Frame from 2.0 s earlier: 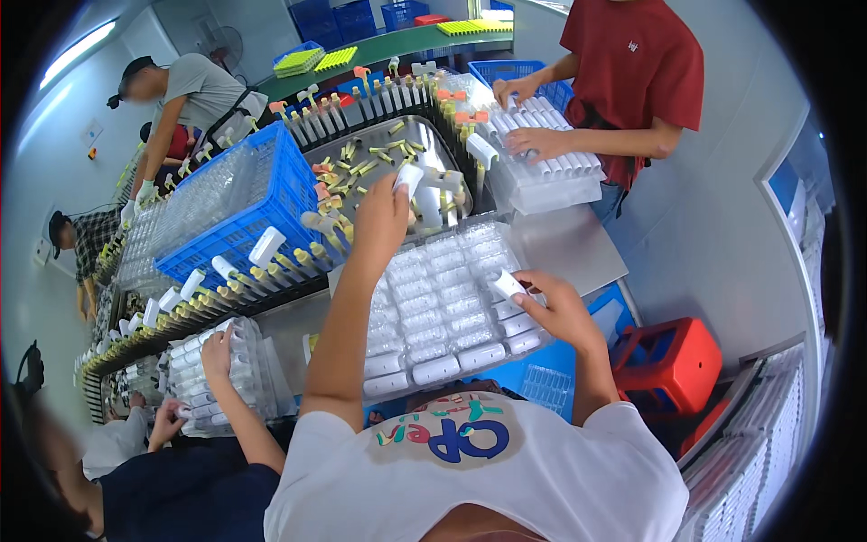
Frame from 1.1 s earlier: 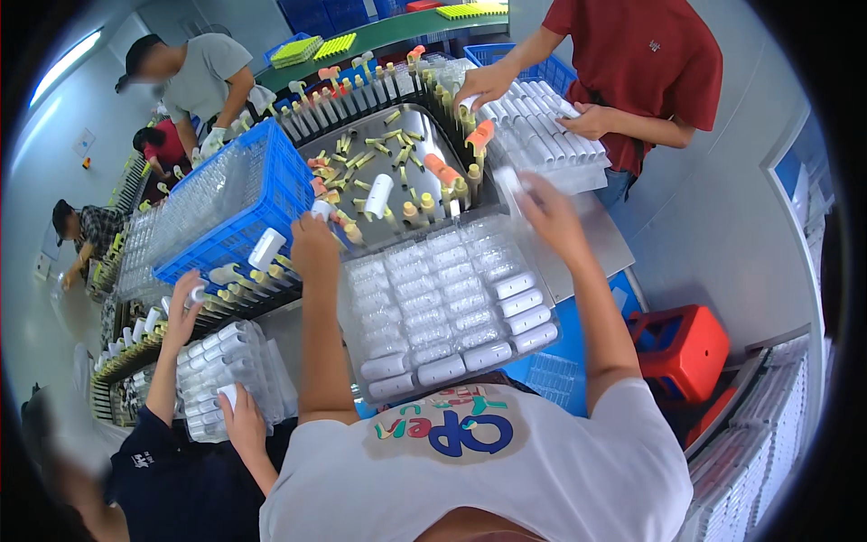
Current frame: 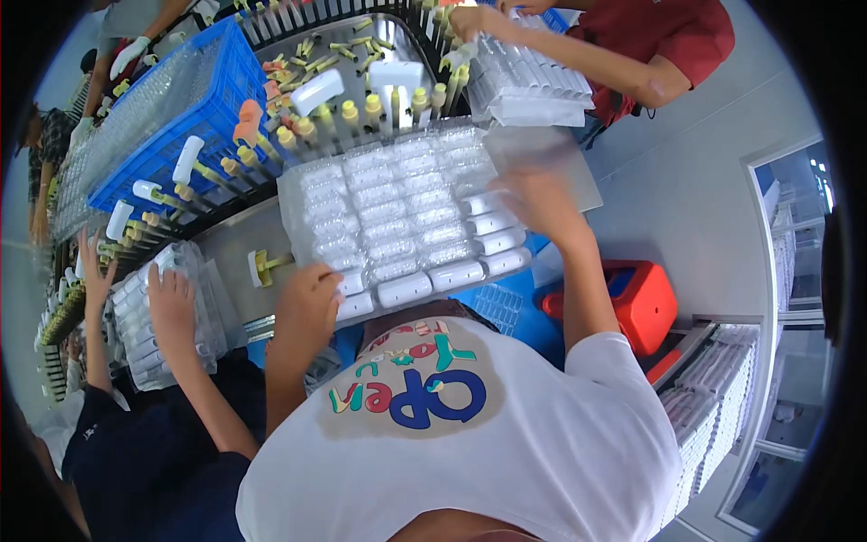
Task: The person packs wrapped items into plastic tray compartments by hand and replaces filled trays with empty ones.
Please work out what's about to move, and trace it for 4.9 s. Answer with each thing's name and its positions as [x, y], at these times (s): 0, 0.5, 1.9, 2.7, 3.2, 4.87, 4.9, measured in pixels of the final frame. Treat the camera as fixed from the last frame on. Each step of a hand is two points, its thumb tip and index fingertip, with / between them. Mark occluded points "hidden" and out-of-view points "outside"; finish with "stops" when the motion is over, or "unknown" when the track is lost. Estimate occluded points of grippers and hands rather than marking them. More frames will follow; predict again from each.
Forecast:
white plastic shell: [347, 282] [343, 190] [193, 158] hidden hidden hidden hidden
white plastic shell: [485, 203] [494, 187] [416, 148] hidden hidden hidden hidden
white plastic shell: [404, 289] [404, 289] [404, 289] [414, 286] [342, 104] hidden hidden
white plastic shell: [493, 222] [493, 222] hidden [494, 224] [516, 189] hidden hidden
white plastic shell: [501, 241] [501, 241] [501, 241] [501, 241] [501, 241] [491, 223] [492, 223]
left hand: [335, 295]/[335, 272] [343, 207]/[345, 179] [205, 176]/[175, 162] [417, 303]/[418, 278] [353, 111]/[338, 90] [407, 65]/[429, 50] [401, 68]/[425, 54]
right hand: [503, 194]/[496, 182] [504, 197]/[502, 181] [404, 151]/[399, 130] [514, 246]/[508, 228] [521, 199]/[515, 178] [496, 228]/[486, 209] [498, 228]/[488, 209]

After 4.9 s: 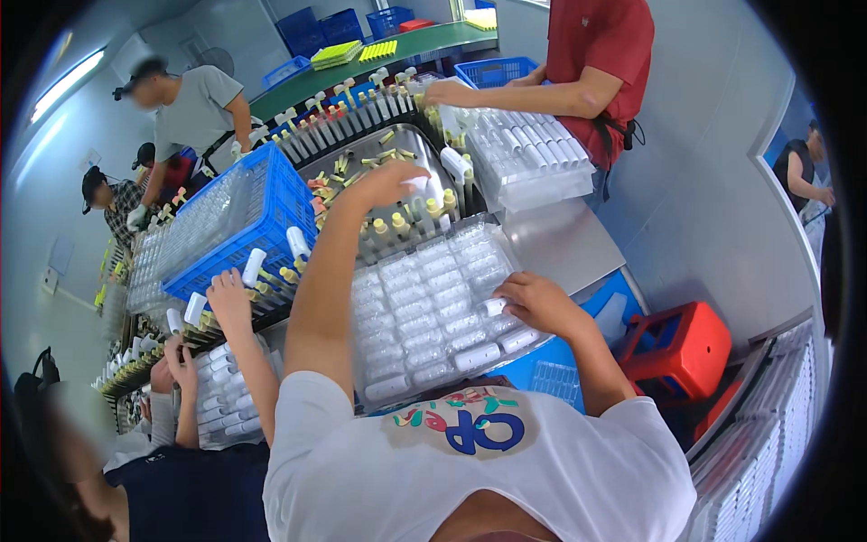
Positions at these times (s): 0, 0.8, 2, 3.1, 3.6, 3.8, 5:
white plastic shell: [417, 183] [329, 233] hidden hidden hidden hidden hidden
white plastic shell: [496, 306] [409, 176] hidden hidden hidden hidden hidden
white plastic shell: [477, 356] [477, 356] [373, 276] [288, 242] [243, 268] [225, 275] hidden
white plastic shell: hidden hidden [477, 318] [499, 125] [444, 184] [410, 172] [441, 164]
left hand: [412, 184]/[428, 168] [330, 236]/[326, 220] [377, 290]/[371, 276] [297, 249]/[281, 242] [250, 275]/[235, 268] [231, 280]/[218, 278] [363, 331]/[336, 310]
right hand: [512, 310]/[501, 294] [437, 176]/[433, 161] [488, 329]/[479, 309] [501, 130]/[504, 123] [453, 182]/[438, 173] [425, 192]/[407, 185] [452, 170]/[446, 153]

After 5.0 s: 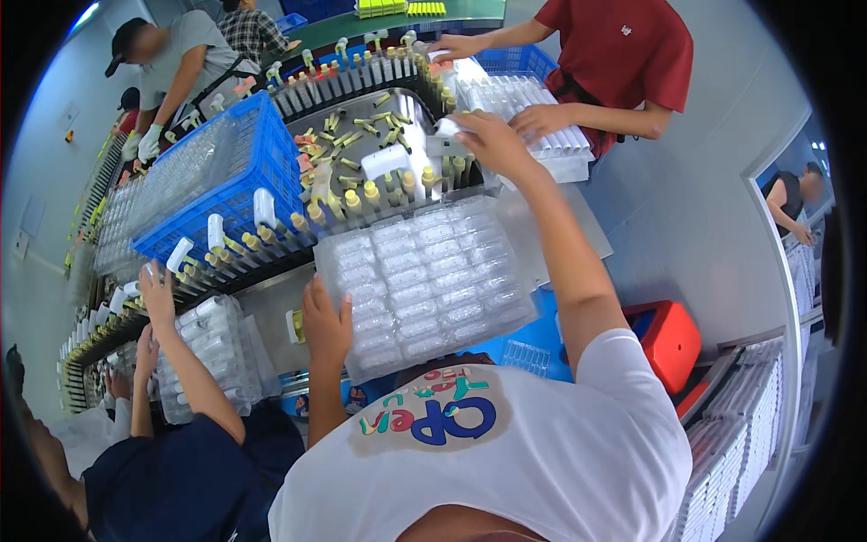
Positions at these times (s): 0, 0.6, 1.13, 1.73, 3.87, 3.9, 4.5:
clear plastic compartment tray: [423, 282] [416, 288] [414, 289] [446, 247] hidden hidden hidden
white plastic shell: [447, 129] [384, 151] [290, 200] hidden hidden hidden hidden
white plastic shell: hidden hidden hidden hidden [398, 209] [389, 205] [332, 291]
white plastic shell: hidden hidden hidden hidden [454, 214] [453, 213] [318, 178]
left hand: [347, 299]/[319, 276] [346, 299]/[326, 283] [340, 306]/[336, 290] [328, 288]/[327, 252] [392, 221]/[389, 208] [384, 217]/[381, 205] [331, 301]/[328, 293]
right hand: [458, 135]/[453, 118] [389, 154]/[398, 153] [329, 212]/[323, 186] [565, 278]/[576, 253] [463, 214]/[460, 210] [463, 213]/[459, 208] [324, 182]/[331, 176]

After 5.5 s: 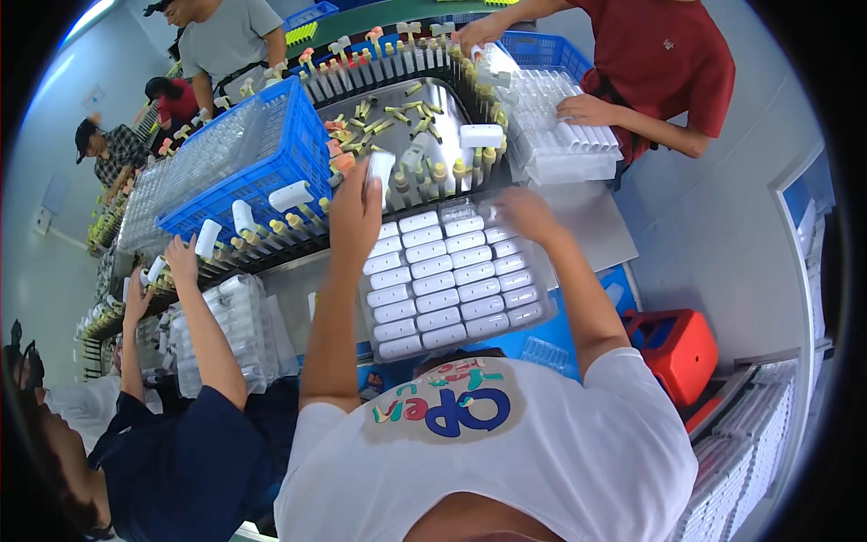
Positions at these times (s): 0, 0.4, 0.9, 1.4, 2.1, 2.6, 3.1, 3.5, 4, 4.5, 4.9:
white plastic shell: [381, 168] [364, 164] [297, 177] hidden hidden hidden hidden hidden hidden hidden hidden
white plastic shell: [493, 213] [522, 191] [401, 146] hidden hidden hidden hidden hidden hidden hidden hidden
white plastic shell: [419, 221] [419, 221] [419, 221] [421, 223] [426, 232] [446, 141] [373, 152] [323, 175] hidden hidden hidden
white plastic shell: hidden [463, 227] [459, 227] [456, 228] [530, 142] [518, 133] [478, 121] [505, 113] [461, 136] [354, 163] hidden
left hand: [376, 181]/[370, 160] [361, 171]/[355, 155] [297, 188]/[286, 179] [416, 234]/[417, 220] [419, 243]/[415, 228] [440, 146]/[441, 133] [370, 159]/[362, 151] [320, 181]/[313, 171] [399, 260]/[397, 239] [417, 239]/[416, 231] [416, 238]/[413, 225]
right hand: [503, 219]/[499, 207] [524, 189]/[523, 177] [404, 148]/[409, 140] [465, 227]/[460, 222] [533, 144]/[536, 133] [524, 139]/[525, 123] [489, 127]/[490, 111] [509, 115]/[515, 106] [470, 136]/[475, 126] [376, 172]/[374, 156] [466, 246]/[469, 239]

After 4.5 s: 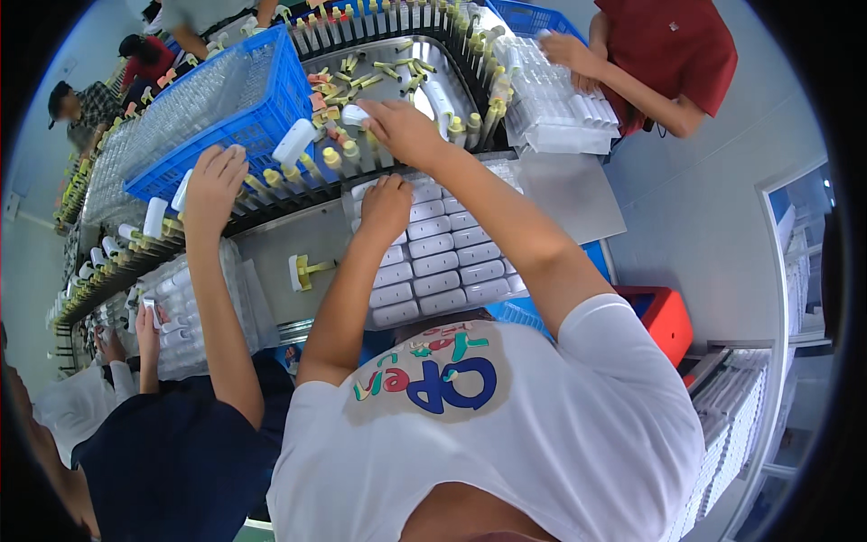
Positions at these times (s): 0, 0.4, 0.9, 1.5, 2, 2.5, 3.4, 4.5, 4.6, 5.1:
white plastic shell: hidden [418, 194] [337, 144] [348, 185] [421, 100] [348, 188] [403, 96] hidden hidden hidden
white plastic shell: hidden [455, 209] [524, 113] [418, 111] hidden hidden hidden hidden hidden hidden
white plastic shell: hidden hidden hidden hidden [488, 172] [396, 107] hidden hidden hidden hidden
white plastic shell: hidden hidden hidden hidden hidden hidden hidden [425, 212] [427, 212] [373, 178]
white plastic shell: hidden hidden hidden hidden hidden hidden [511, 213] [503, 213] [503, 214] [517, 104]
left hand: [411, 201]/[409, 193] [413, 200]/[409, 187] [329, 152]/[322, 133] [334, 190]/[339, 173] [420, 116]/[415, 86] [352, 200]/[341, 179] [408, 106]/[389, 79] [416, 224]/[419, 208] [423, 222]/[424, 207] [371, 182]/[364, 168]
right hand: [375, 127]/[373, 110] [463, 210]/[465, 203] [529, 117]/[530, 109] [443, 134]/[441, 120] [501, 176]/[499, 169] [404, 118]/[410, 106] [539, 138]/[540, 127] [517, 213]/[512, 205] [516, 215]/[512, 205] [521, 112]/[524, 99]

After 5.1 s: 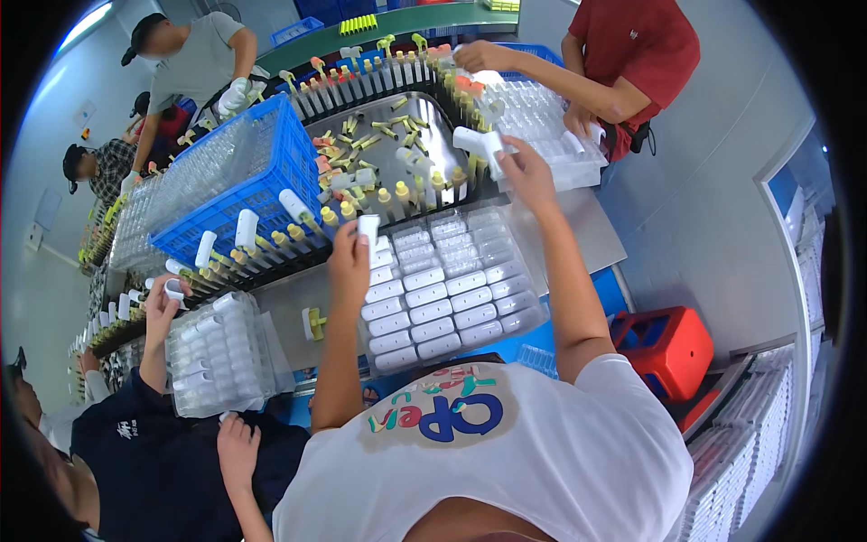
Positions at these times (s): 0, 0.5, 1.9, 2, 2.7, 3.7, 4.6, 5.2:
white plastic shell: [368, 233] [368, 275] [353, 179] [348, 178] hidden hidden hidden hidden
white plastic shell: [494, 149] [466, 133] hidden hidden hidden hidden hidden hidden
white plastic shell: hidden hidden [499, 275] [499, 274] [480, 123] hidden hidden hidden
white plastic shell: hidden hidden hidden hidden [385, 246] [380, 198] [328, 170] [386, 177]
white plastic shell: hidden hidden [424, 279] [424, 279] [424, 279] [425, 261] hidden hidden
white plastic shell: hidden hidden hidden hidden hidden hidden [420, 299] [500, 192]
left hand: [366, 237]/[360, 224] [363, 275]/[359, 262] [351, 183]/[346, 171] [348, 184]/[342, 172] [385, 258]/[383, 245] [377, 198]/[373, 189] [324, 176]/[323, 162] [383, 178]/[380, 178]
right hand: [500, 156]/[503, 142] [470, 139]/[478, 132] [516, 277]/[510, 265] [517, 277]/[511, 264] [482, 125]/[486, 118] [437, 267]/[432, 255] [432, 301]/[429, 293] [508, 195]/[508, 181]

